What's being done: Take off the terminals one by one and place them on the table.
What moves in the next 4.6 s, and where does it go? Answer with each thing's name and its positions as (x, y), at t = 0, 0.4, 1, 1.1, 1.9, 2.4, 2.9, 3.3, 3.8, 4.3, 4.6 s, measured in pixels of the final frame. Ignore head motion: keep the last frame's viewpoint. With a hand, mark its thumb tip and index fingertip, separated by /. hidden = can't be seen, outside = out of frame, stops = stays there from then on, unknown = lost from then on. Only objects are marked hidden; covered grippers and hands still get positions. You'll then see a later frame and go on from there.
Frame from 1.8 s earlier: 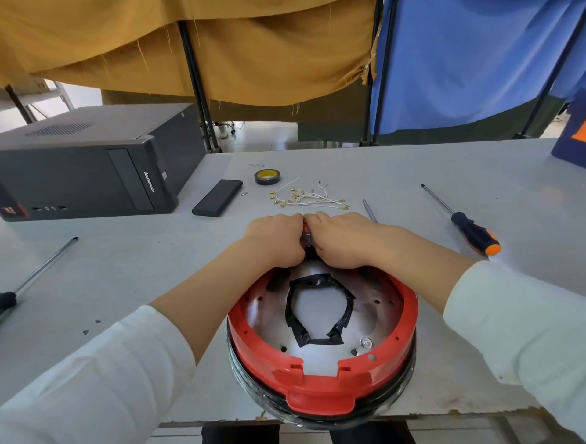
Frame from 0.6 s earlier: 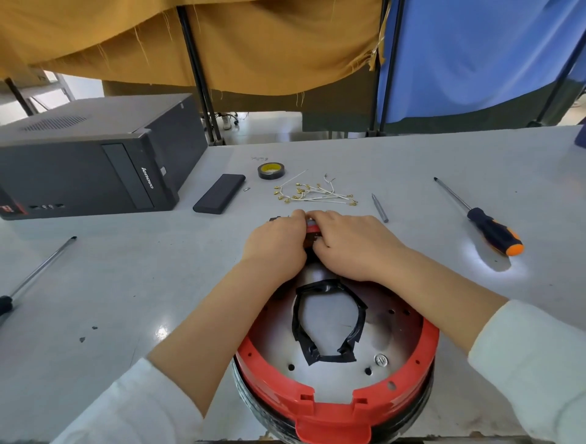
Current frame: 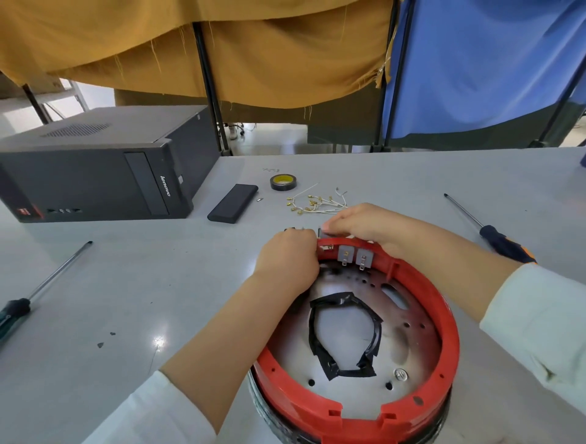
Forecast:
round red and metal cooker base: (353, 346) (329, 344) (332, 343) (332, 343) (324, 342) (339, 347) (341, 350) stops
gray terminal block: (345, 255) (345, 255) (345, 255) (345, 255) (345, 255) (336, 260) (331, 258) stops
left hand: (307, 244)/(307, 244) (281, 250)/(284, 249) (283, 249)/(284, 248) (285, 250)/(286, 248) (279, 253)/(286, 244) (326, 252)/(326, 237) (307, 254)/(312, 246) (318, 253)/(324, 228) (308, 255)/(316, 232) (311, 257)/(316, 236) (318, 249)/(326, 226)
right hand: (319, 230)/(320, 232) (334, 239)/(327, 222) (299, 242)/(302, 228) (300, 241)/(303, 228) (316, 212)/(318, 213) (333, 252)/(335, 254) (327, 247)/(338, 249) (331, 253)/(338, 246) (328, 252)/(336, 241) stops

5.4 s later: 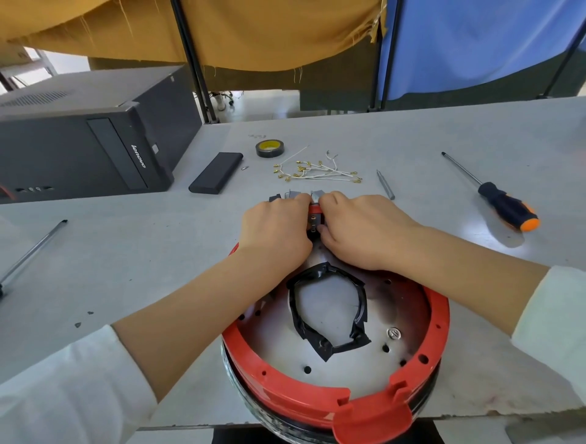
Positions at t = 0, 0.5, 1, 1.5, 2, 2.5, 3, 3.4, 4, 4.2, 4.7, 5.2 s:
round red and metal cooker base: (334, 322) (328, 319) (331, 320) (332, 322) (337, 317) (336, 312) (341, 313) (341, 314) (338, 310) (335, 308) (339, 318) (340, 317)
gray terminal block: (314, 222) (312, 220) (313, 219) (311, 204) (311, 198) (353, 199) (343, 191) (326, 193) (338, 198) (338, 196) (340, 192) (340, 192)
left hand: (296, 222)/(305, 195) (298, 218)/(310, 195) (296, 221)/(306, 196) (294, 213)/(306, 178) (290, 211)/(300, 174) (292, 214)/(303, 194) (294, 214)/(304, 194) (296, 214)/(305, 193) (289, 216)/(299, 200) (283, 217)/(293, 202) (320, 224)/(310, 217) (307, 211)/(308, 207)
right hand: (317, 216)/(325, 204) (317, 217)/(322, 203) (315, 215)/(323, 202) (314, 211)/(324, 210) (300, 199)/(306, 201) (353, 205)/(345, 187) (339, 198)/(321, 180) (310, 205)/(307, 185) (329, 187)/(324, 172) (319, 197)/(312, 202) (326, 221)/(325, 220) (324, 215)/(317, 204)

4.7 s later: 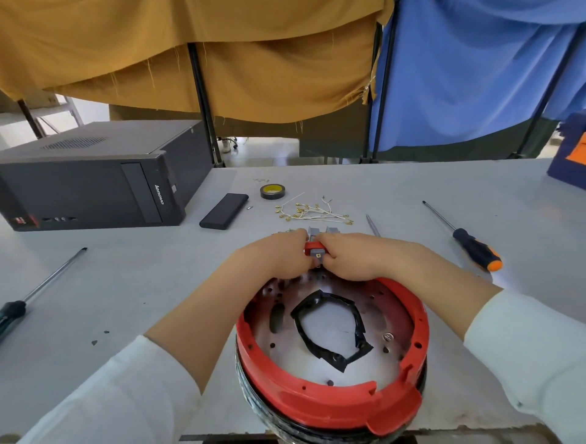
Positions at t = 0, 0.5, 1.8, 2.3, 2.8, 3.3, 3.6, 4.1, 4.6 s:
left hand: (316, 258)/(307, 252) (305, 246)/(306, 243) (291, 252)/(302, 241) (300, 253)/(308, 238) (301, 253)/(302, 239) (298, 254)/(304, 241) (302, 257)/(305, 243) (300, 254)/(300, 251) (302, 256)/(308, 238)
right hand: (321, 256)/(320, 255) (319, 250)/(314, 240) (323, 254)/(312, 234) (324, 254)/(307, 220) (321, 253)/(310, 232) (316, 265)/(318, 236) (323, 257)/(316, 235) (321, 250)/(312, 234) (322, 252)/(306, 220)

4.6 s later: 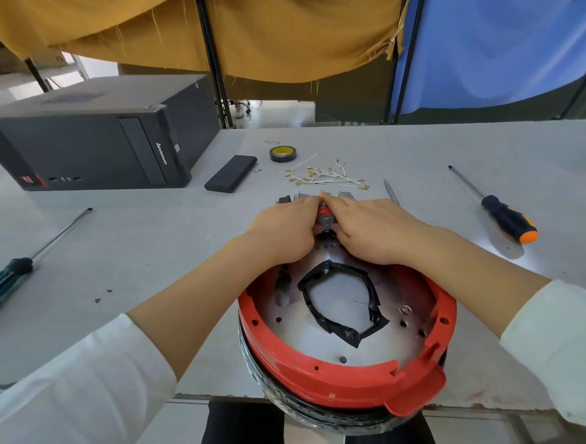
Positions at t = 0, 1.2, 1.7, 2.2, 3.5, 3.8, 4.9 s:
gray terminal block: (326, 221) (328, 224) (326, 221) (326, 222) (325, 222) (325, 220) (325, 195)
right hand: (333, 217)/(316, 182) (332, 229)/(327, 200) (331, 217)/(328, 202) (331, 222)/(330, 204) (333, 217)/(329, 202) (333, 218)/(328, 201) (315, 191)/(317, 212)

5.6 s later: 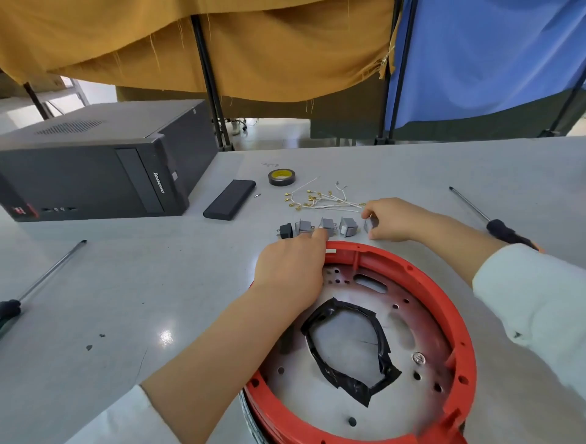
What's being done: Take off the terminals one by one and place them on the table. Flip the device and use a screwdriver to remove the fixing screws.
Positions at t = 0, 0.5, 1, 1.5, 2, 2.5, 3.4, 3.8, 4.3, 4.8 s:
round red and metal cooker base: (357, 352) (345, 354) (346, 316) (313, 228) (309, 295) (328, 302) (342, 311) (347, 313) (357, 314) (349, 315)
navy and orange screwdriver: (504, 234) (504, 234) (504, 234) (504, 234) (504, 234) (504, 234) (501, 232) (474, 233) (415, 158) (372, 105)
left hand: (306, 252)/(320, 230) (311, 253)/(315, 234) (286, 277)/(284, 263) (254, 254)/(231, 112) (201, 259)/(231, 229) (240, 284)/(263, 230) (282, 238)/(304, 215) (286, 238)/(306, 217) (290, 238)/(297, 215) (274, 244)/(290, 242)
right hand: (369, 233)/(362, 215) (359, 265)/(361, 253) (374, 220)/(368, 218) (385, 231)/(367, 149) (375, 379)/(368, 271) (400, 338)/(375, 314) (490, 250)/(475, 226) (474, 246)/(469, 227) (425, 156)/(436, 142) (403, 12)/(391, 34)

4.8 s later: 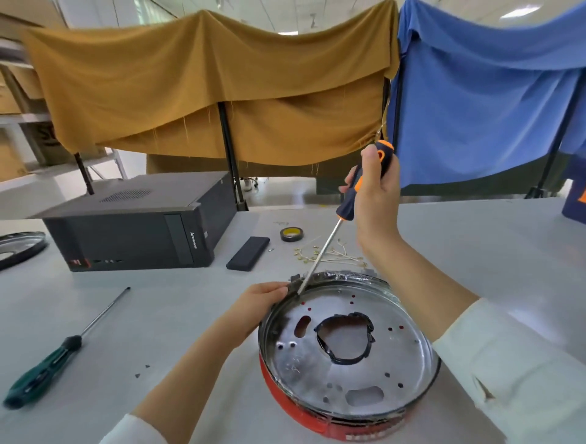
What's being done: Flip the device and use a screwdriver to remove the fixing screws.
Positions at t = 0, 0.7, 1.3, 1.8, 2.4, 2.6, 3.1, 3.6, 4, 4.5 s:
round red and metal cooker base: (348, 352) (358, 347) (359, 349) (361, 349) (364, 349) (365, 351) (366, 350) (364, 349) (365, 347) (378, 326)
navy and orange screwdriver: (353, 196) (300, 200) (295, 205) (291, 207) (290, 206) (290, 206) (285, 210) (272, 218) stops
left hand: (286, 290)/(299, 289) (315, 274)/(324, 280) (309, 272)/(319, 277) (312, 276)/(319, 283) (290, 294)/(309, 290) (289, 295)/(309, 290) (289, 294)/(310, 288) (290, 296)/(311, 291) (289, 296)/(312, 289) (282, 310)/(306, 292)
right hand: (366, 149)/(360, 159) (296, 158)/(294, 173) (291, 160)/(288, 173) (284, 162)/(284, 169) (284, 161)/(293, 161) (280, 163)/(292, 160) (273, 174)/(292, 160) (265, 167)/(266, 179) (261, 169)/(259, 181) (247, 189)/(266, 193)

